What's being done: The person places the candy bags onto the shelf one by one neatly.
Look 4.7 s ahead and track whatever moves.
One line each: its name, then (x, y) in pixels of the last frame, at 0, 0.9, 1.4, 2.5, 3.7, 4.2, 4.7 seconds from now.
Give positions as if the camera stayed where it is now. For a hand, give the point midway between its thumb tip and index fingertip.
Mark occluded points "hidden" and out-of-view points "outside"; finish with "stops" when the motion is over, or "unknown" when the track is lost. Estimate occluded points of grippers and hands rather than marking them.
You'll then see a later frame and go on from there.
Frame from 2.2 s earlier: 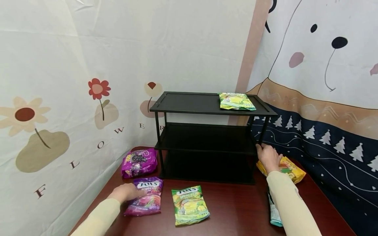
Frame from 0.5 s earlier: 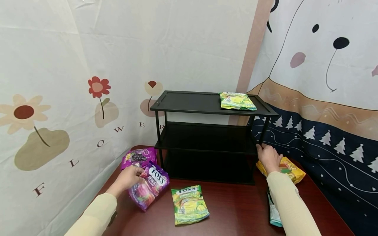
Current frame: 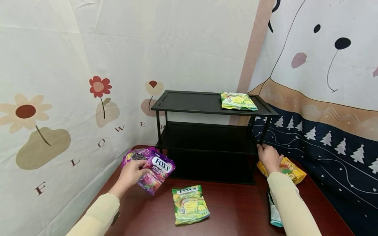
purple Fox's berries candy bag: (155, 174) (172, 150) (178, 135) (185, 102) (192, 104) stops
left hand: (144, 168) (157, 146) (163, 131) (172, 98) (176, 95) (180, 104) (185, 114)

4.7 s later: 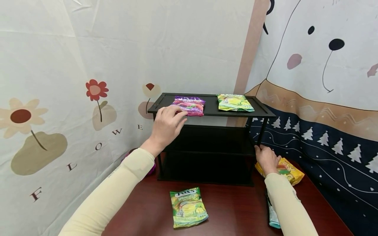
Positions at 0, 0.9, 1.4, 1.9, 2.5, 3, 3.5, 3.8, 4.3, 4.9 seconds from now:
left hand: (181, 116) (191, 119) (193, 117) (194, 115) (187, 114) (183, 115) (178, 131) (175, 148) (167, 184) (175, 207)

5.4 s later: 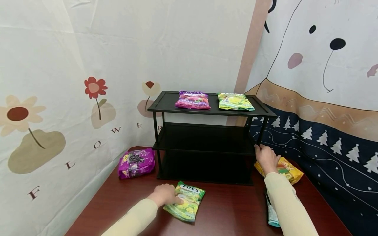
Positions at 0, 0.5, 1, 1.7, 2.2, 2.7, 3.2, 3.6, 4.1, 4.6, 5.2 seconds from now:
green Fox's spring tea candy bag: (185, 201) (178, 203) (175, 201) (177, 198) (179, 195) (183, 190) (187, 181) (188, 174) (189, 167) (187, 157) (187, 148)
left hand: (172, 199) (166, 198) (161, 195) (164, 192) (167, 189) (171, 185) (174, 176) (175, 170) (174, 164) (171, 156) (170, 148)

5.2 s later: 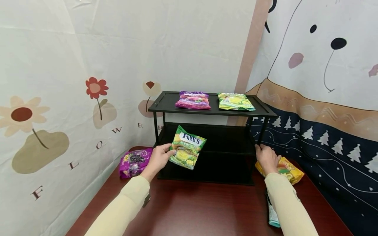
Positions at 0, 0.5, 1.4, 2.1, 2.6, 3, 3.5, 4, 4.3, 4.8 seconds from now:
green Fox's spring tea candy bag: (187, 147) (187, 144) (186, 145) (186, 145) (186, 143) (187, 141) (187, 140) (188, 139) stops
left hand: (170, 148) (170, 144) (171, 142) (181, 154) (181, 152) (182, 151) (183, 153) (185, 153) stops

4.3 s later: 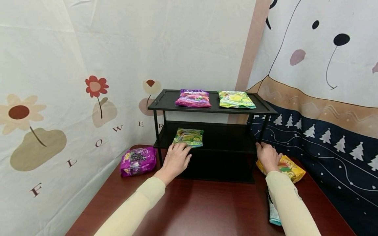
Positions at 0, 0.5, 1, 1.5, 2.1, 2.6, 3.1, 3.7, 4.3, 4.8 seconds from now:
left hand: (186, 151) (188, 150) (189, 149) (190, 151) (187, 148) (178, 142) (168, 140) (157, 136) (154, 134) (153, 136)

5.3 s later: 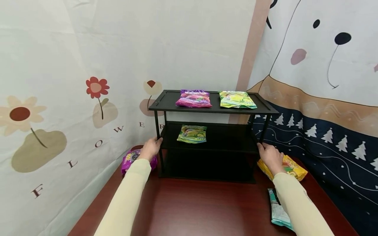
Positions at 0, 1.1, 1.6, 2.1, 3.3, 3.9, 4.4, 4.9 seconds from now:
teal Fox's candy bag: (279, 211) (279, 211) (285, 210) (270, 208) (242, 181) (236, 184) (232, 206) (231, 205)

